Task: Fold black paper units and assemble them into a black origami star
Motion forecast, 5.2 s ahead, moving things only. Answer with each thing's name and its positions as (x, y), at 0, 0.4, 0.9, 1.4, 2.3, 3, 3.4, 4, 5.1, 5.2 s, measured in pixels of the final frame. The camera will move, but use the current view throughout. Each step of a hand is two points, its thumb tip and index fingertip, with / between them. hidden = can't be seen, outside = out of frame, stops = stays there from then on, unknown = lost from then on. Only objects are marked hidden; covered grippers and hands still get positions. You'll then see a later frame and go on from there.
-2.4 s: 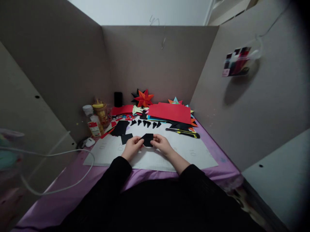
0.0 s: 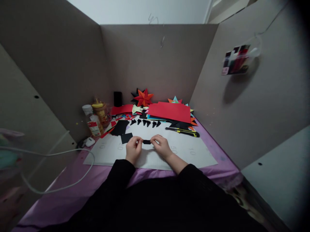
black paper square being folded: (147, 142) (148, 143) (153, 139) (152, 141) (148, 135) (146, 140) (146, 137) (146, 137) (145, 143) (144, 142)
left hand: (140, 139)/(141, 142) (146, 143)/(147, 144) (148, 144)/(149, 145) (147, 142)/(149, 141) (146, 140)/(147, 147) (143, 140)/(142, 134) (142, 143)/(144, 138) (142, 144)/(145, 139) (147, 156)/(149, 151) (147, 155)/(149, 151)
right hand: (153, 140)/(151, 142) (149, 142)/(148, 143) (155, 136)/(155, 138) (153, 138)/(153, 136) (153, 139)/(154, 142) (151, 142)/(152, 133) (148, 146)/(147, 141) (147, 145)/(145, 144) (151, 146)/(148, 146) (150, 145)/(148, 147)

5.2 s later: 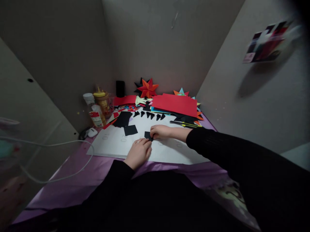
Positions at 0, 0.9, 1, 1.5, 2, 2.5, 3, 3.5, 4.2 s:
left hand: (151, 149)/(153, 144) (151, 147)/(152, 148) (151, 147)/(152, 147) (152, 148)/(154, 142) (152, 148)/(154, 141) (152, 148)/(153, 142) (152, 148)/(153, 142) (153, 148)/(153, 144) (158, 154)/(154, 145)
right hand: (154, 138)/(152, 140) (152, 135)/(152, 136) (151, 135)/(151, 136) (151, 133)/(151, 135) (150, 133)/(151, 135) (149, 133)/(150, 134) (149, 133)/(150, 134) (149, 133)/(150, 134) (152, 130)/(155, 127)

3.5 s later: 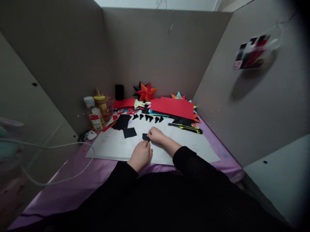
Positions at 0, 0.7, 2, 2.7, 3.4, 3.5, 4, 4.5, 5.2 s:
left hand: (152, 149)/(152, 146) (157, 156)/(153, 147) (140, 139)/(146, 134) (140, 136)/(143, 127) (145, 140)/(145, 140) (146, 138)/(145, 139) stops
right hand: (148, 135)/(149, 136) (151, 132)/(153, 129) (151, 139)/(148, 140) (153, 140)/(147, 141) (151, 145)/(147, 145) (151, 145)/(148, 145) (153, 143)/(148, 143) (152, 145)/(148, 146) (152, 146)/(149, 147)

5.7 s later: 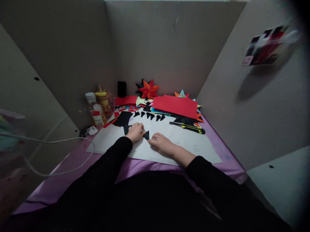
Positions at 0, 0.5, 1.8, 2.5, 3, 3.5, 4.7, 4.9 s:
black paper square being folded: (147, 135) (145, 135) (143, 120) (144, 121) (143, 122) (145, 122) (148, 122) (150, 122)
left hand: (145, 133)/(143, 130) (141, 129)/(140, 126) (143, 120)/(139, 118) (147, 125)/(143, 121) (145, 126)/(142, 120) (146, 125)/(142, 121) (146, 124)/(143, 121) (146, 123)/(147, 124)
right hand: (153, 146)/(150, 146) (154, 146)/(150, 145) (146, 125)/(148, 127) (149, 125)/(151, 124) (147, 127)/(148, 127) (149, 126)/(148, 126) (147, 127)/(150, 128) (150, 124)/(152, 127)

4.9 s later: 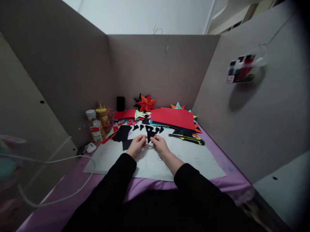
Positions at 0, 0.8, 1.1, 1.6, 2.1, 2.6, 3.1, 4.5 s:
black paper square being folded: (150, 135) (148, 138) (150, 136) (151, 135) (153, 135) (153, 136) (154, 134) (157, 136)
left hand: (147, 138)/(147, 138) (151, 144)/(150, 140) (150, 142)/(149, 143) (149, 142)/(148, 141) (148, 140)/(149, 139) (149, 139)/(149, 140) (149, 140)/(149, 142) (152, 142)/(150, 145)

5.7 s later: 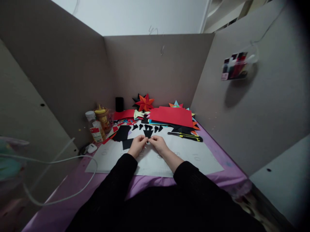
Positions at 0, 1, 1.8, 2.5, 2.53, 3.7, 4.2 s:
black paper square being folded: (148, 134) (141, 133) (145, 137) (145, 138) (145, 138) (148, 137) (150, 135)
left hand: (149, 138)/(146, 142) (145, 136)/(142, 138) (149, 141)/(148, 142) (145, 139)/(141, 137) (145, 138)/(141, 137) (144, 139)/(145, 138) (149, 140)/(148, 137)

